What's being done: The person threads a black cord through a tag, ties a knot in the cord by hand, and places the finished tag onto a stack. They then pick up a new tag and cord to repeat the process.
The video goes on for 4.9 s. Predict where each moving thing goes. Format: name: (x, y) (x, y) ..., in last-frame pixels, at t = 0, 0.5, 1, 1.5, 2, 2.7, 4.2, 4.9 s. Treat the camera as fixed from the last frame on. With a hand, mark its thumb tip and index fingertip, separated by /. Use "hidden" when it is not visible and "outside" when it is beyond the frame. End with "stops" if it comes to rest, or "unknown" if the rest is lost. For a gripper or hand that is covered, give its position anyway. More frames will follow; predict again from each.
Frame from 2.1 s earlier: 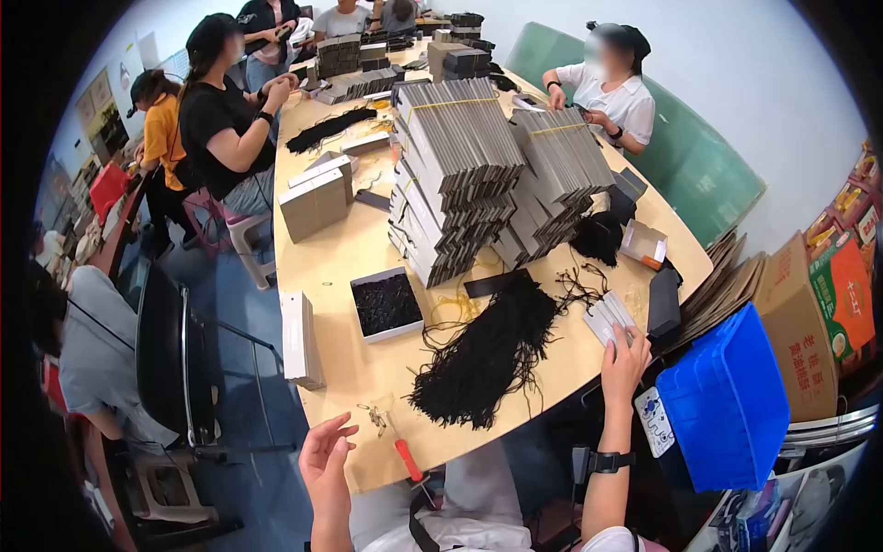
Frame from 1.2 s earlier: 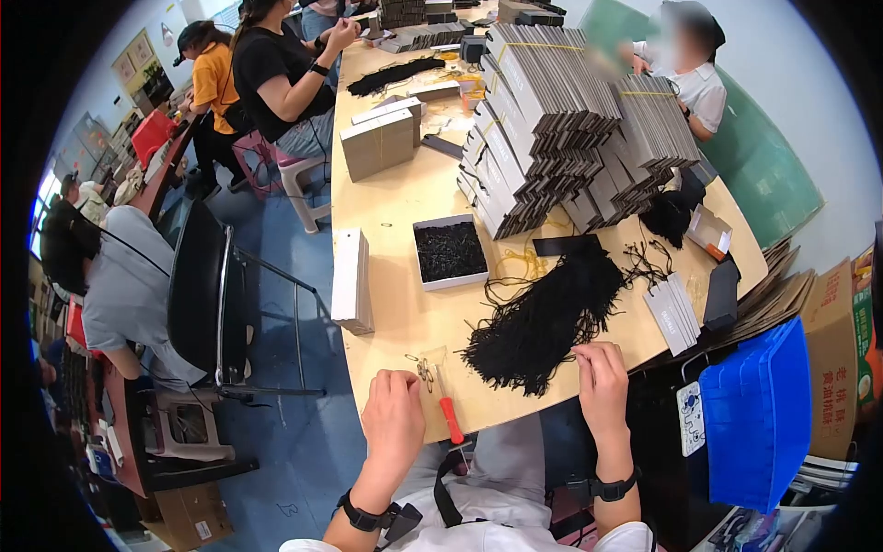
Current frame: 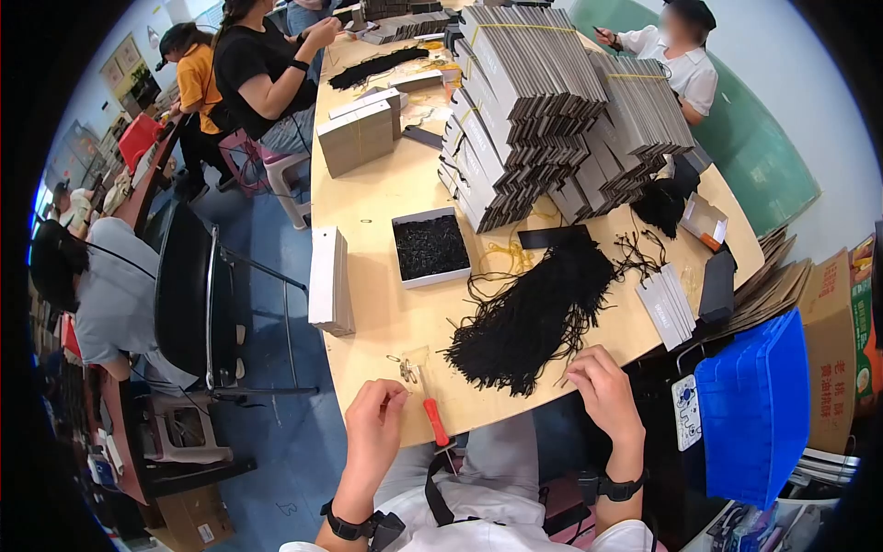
single black cord: (567, 373) (512, 398) (454, 406) (449, 407) (447, 421) (470, 404) (473, 431) (470, 439)
left hand: (400, 396)/(399, 395) (417, 406)/(419, 400) (438, 414)/(423, 391) (442, 414)/(430, 398) (441, 415)/(439, 411) (440, 421)/(435, 423) (463, 449)/(468, 447) (468, 442)/(467, 438)
right hand: (573, 375)/(577, 371) (519, 402)/(526, 398) (467, 412)/(465, 394) (458, 411)/(462, 407) (449, 420)/(455, 413) (510, 385)/(502, 379) (481, 433)/(473, 414) (469, 447)/(476, 439)

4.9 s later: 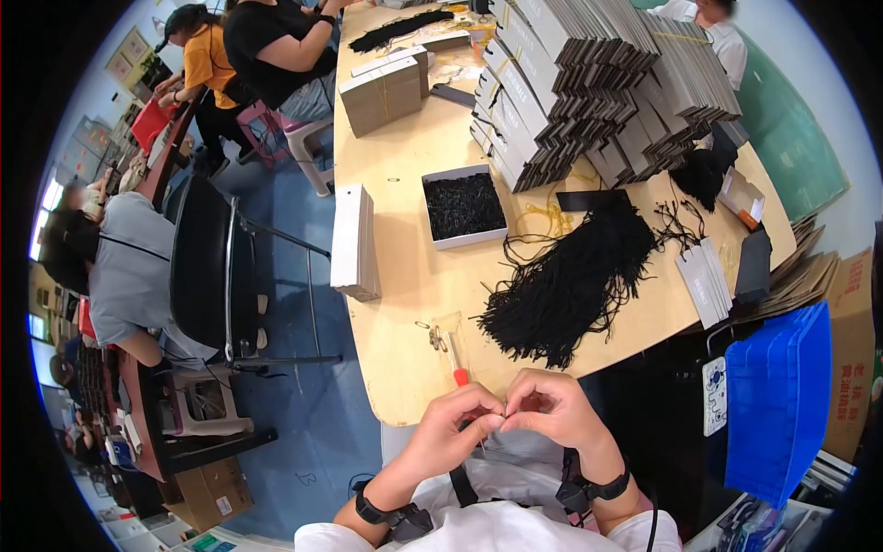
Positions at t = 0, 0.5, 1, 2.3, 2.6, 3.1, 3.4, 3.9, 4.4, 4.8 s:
single black cord: (504, 415) (511, 423) (511, 419) (497, 419) (493, 427) (493, 428) stops
left hand: (501, 419)/(500, 414) (506, 427)/(509, 425) (502, 414)/(508, 413) (503, 432)/(505, 423) (489, 434)/(496, 430) (487, 435)/(497, 429) (488, 434)/(498, 429) (491, 437)/(498, 428) (492, 448)/(498, 436) (493, 445)/(499, 437)

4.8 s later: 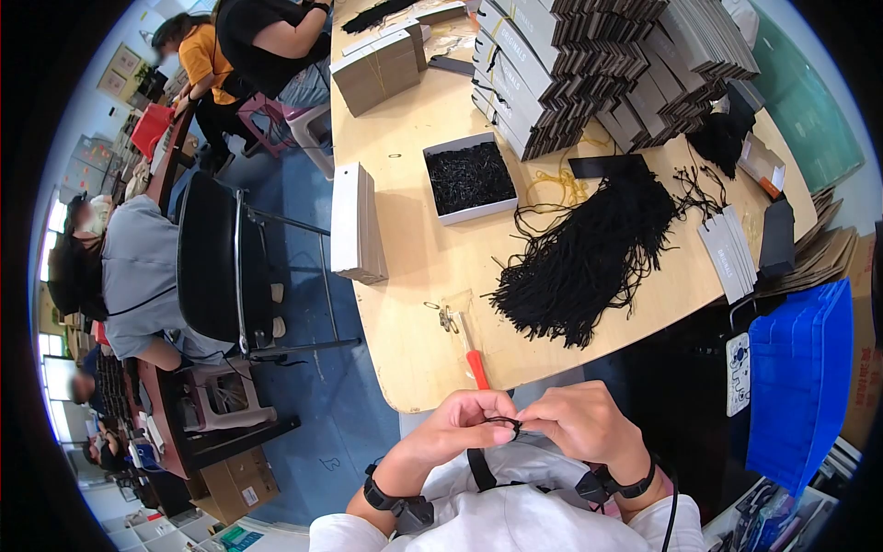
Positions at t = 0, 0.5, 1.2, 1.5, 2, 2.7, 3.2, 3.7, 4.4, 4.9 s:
single black cord: (509, 422) (509, 422) (499, 405) (497, 396) (498, 387) (497, 387) (497, 387) (500, 386) stops
left hand: (506, 434)/(513, 425) (509, 438)/(515, 429) (504, 414)/(504, 402) (505, 401)/(503, 391) (501, 386)/(497, 382) (506, 391)/(501, 383) (498, 390)/(505, 386) (501, 388)/(505, 385) stops
right hand: (523, 427)/(527, 412) (525, 424)/(532, 414) (520, 421)/(516, 402) (520, 400)/(521, 392) (519, 389)/(519, 383) (520, 385)/(523, 379) (526, 398)/(518, 378) (530, 394)/(523, 377) (526, 390)/(522, 372) (530, 396)/(528, 382)

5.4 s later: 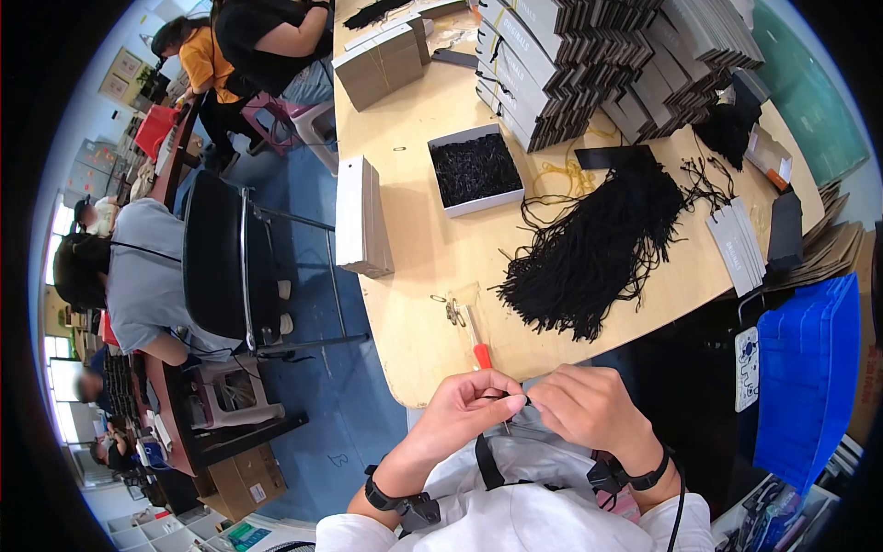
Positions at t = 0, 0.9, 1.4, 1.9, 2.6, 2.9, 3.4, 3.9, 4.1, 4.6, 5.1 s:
right hand: (545, 401)/(546, 396) (542, 400)/(536, 388) (537, 394)/(540, 387) (541, 397)/(536, 381) (539, 401)/(543, 389) (542, 401)/(542, 393) (539, 402)/(543, 391) (542, 395)/(540, 380) stops

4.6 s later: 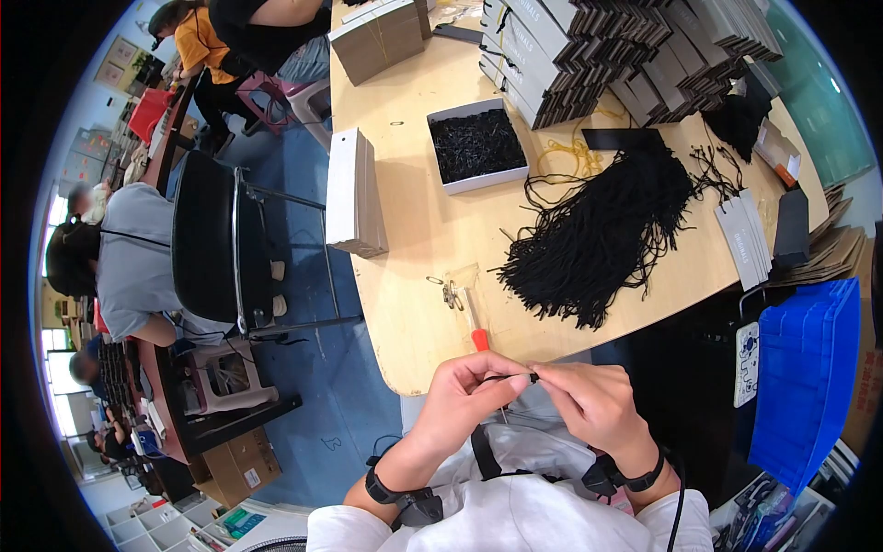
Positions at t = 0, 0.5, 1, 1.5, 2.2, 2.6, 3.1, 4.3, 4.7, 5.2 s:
single black cord: (517, 377) (519, 374) (517, 376) (518, 372) (516, 375) (517, 373) (519, 378) (525, 399) stops
left hand: (523, 378)/(527, 371) (525, 377)/(528, 372) (521, 382)/(526, 377) (520, 377)/(525, 373) (528, 381)/(530, 372) (529, 372)/(531, 368) (527, 382)/(527, 375) (533, 400)/(535, 397) stops
right hand: (546, 383)/(544, 368) (549, 383)/(547, 367) (546, 384)/(547, 373) (547, 382)/(549, 365) (553, 381)/(552, 368) (551, 384)/(551, 370) (554, 384)/(557, 378) (555, 405)/(558, 397) (559, 398)/(559, 388) (559, 395)/(555, 382)

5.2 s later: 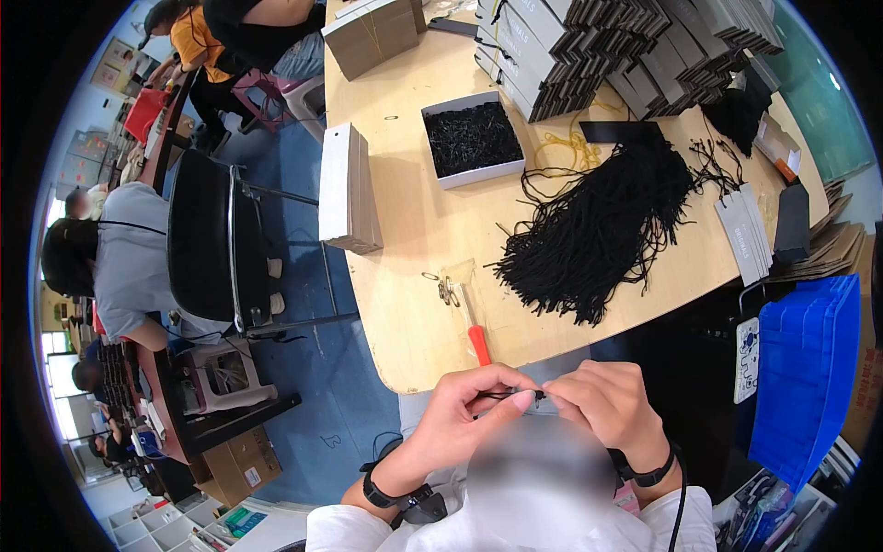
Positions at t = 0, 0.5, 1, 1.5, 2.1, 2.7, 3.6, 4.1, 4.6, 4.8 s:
single black cord: (523, 393) (525, 390) (525, 389) (526, 387) (516, 380) (487, 366) (466, 353) (469, 358) (473, 361) (477, 360)
left hand: (525, 400)/(531, 392) (528, 401)/(533, 386) (529, 399)/(533, 382) (524, 391)/(530, 381) (520, 382)/(522, 378) (491, 371)/(492, 358) (468, 354)/(469, 344) (479, 365)/(477, 347) (481, 365)/(479, 349) (487, 368)/(485, 352)
right hand: (557, 393)/(554, 380) (552, 395)/(560, 386) (550, 393)/(560, 386) (550, 388)/(555, 379) (540, 389)/(544, 373) (512, 376)/(517, 360) (495, 358)/(495, 343) (501, 360)/(494, 334) (498, 370)/(497, 339) (499, 368)/(501, 343)

